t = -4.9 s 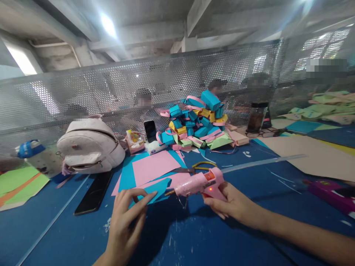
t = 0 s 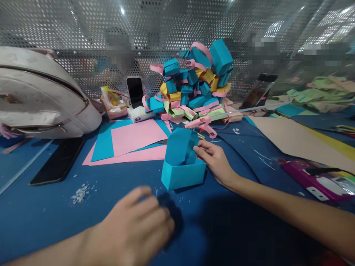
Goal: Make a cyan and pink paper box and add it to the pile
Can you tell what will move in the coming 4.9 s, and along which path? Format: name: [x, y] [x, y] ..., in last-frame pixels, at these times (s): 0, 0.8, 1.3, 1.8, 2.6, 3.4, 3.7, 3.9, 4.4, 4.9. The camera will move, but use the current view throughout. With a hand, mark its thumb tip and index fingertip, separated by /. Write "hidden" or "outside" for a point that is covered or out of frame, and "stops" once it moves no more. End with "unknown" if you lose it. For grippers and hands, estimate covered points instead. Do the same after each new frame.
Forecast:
left hand: [165, 218]/[168, 214] [154, 183]/[154, 188] [165, 204]/[165, 207] [168, 205]/[166, 211] [149, 178]/[152, 184] [154, 172]/[153, 176] [160, 169]/[159, 171] [160, 169]/[159, 172] [165, 187]/[163, 193] [174, 214]/[171, 220]

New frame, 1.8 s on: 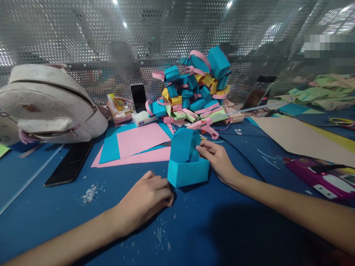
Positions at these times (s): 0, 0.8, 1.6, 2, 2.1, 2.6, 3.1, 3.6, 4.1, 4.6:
cyan paper box: [187, 161] [188, 158] [188, 157] [189, 156] [189, 157] [189, 157] [189, 158] [188, 159] [185, 168] [182, 186]
left hand: [173, 201]/[171, 207] [155, 176]/[158, 182] [159, 171]/[158, 175] [165, 168]/[163, 170] [165, 168]/[164, 172] [169, 185]/[168, 190] [180, 209]/[176, 215] [162, 206]/[166, 211] [95, 177]/[89, 184] [159, 181]/[164, 169]
right hand: [195, 146]/[197, 151] [196, 146]/[196, 149] [196, 145]/[196, 149] [198, 145]/[196, 148] [198, 145]/[196, 148] [198, 145]/[196, 149] [197, 145]/[196, 149] [197, 145]/[198, 151] [194, 150]/[198, 156] [192, 162]/[193, 165]

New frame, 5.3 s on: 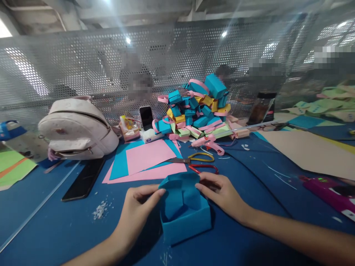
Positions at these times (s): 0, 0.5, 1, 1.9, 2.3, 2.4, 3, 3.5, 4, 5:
cyan paper box: [184, 208] [164, 193] [159, 197] [158, 206] [159, 207] [159, 207] [158, 206] [159, 206] [159, 210] [156, 209]
left hand: [166, 189]/[167, 198] [155, 185]/[154, 189] [155, 195]/[158, 200] [159, 199]/[159, 204] [159, 201]/[158, 206] [160, 201]/[157, 207] [158, 202]/[155, 206] [158, 205]/[158, 208] [161, 206]/[161, 213] [157, 200]/[156, 205]
right hand: [195, 184]/[200, 189] [199, 185]/[195, 171] [168, 189]/[165, 185] [165, 199]/[168, 197] [166, 200]/[169, 201] [166, 201]/[170, 202] [168, 197]/[171, 200] [168, 201]/[171, 205] [169, 204]/[171, 208] [169, 199]/[172, 201]

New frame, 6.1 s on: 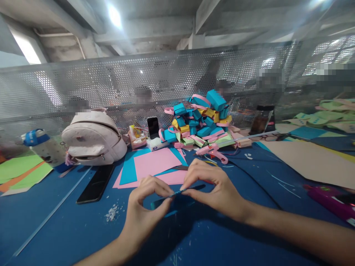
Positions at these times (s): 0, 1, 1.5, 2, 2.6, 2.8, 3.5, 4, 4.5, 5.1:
cyan paper box: [175, 201] [171, 194] [180, 208] [188, 213] [185, 215] [181, 210] [180, 210] [181, 210] [180, 210] [181, 214]
left hand: [172, 195]/[170, 201] [166, 179]/[171, 185] [176, 189]/[176, 190] [187, 203]/[181, 196] [183, 200]/[177, 196] [180, 197]/[177, 196] [177, 196]/[174, 194] [176, 197]/[172, 193] [175, 197]/[171, 192] [178, 201]/[173, 196]
right hand: [181, 191]/[184, 192] [181, 176]/[181, 169] [180, 178]/[181, 178] [183, 172]/[186, 180] [185, 166]/[188, 174] [187, 162]/[185, 165] [189, 158]/[186, 161] [187, 161]/[191, 166] [184, 166]/[186, 167] [172, 157]/[169, 160]

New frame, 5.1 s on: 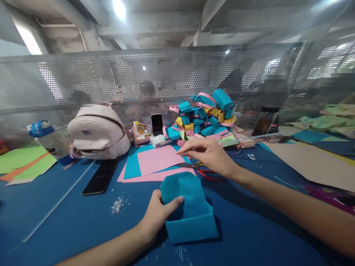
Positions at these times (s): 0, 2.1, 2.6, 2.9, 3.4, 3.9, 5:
cyan paper box: [189, 208] [187, 205] [185, 202] [185, 201] [181, 189] stops

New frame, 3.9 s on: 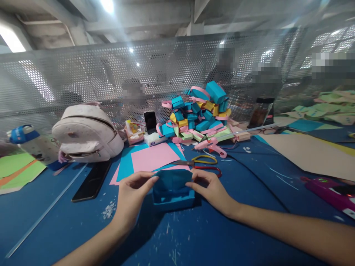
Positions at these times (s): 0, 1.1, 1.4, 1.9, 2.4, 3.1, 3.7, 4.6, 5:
cyan paper box: [173, 190] [172, 192] [172, 196] [172, 197] [172, 197] [172, 191] [172, 189] [172, 195] [172, 195]
left hand: [158, 176]/[156, 177] [160, 180]/[157, 182] [162, 183]/[158, 187] [163, 185]/[161, 189] [163, 184]/[160, 186] [158, 178]/[157, 179] stops
right hand: [186, 182]/[192, 185] [186, 182]/[191, 186] [186, 185]/[191, 189] [186, 185]/[191, 190] [185, 185]/[191, 189] [185, 182]/[190, 187] [185, 181]/[188, 185] [183, 186]/[185, 187] [182, 187]/[183, 186]

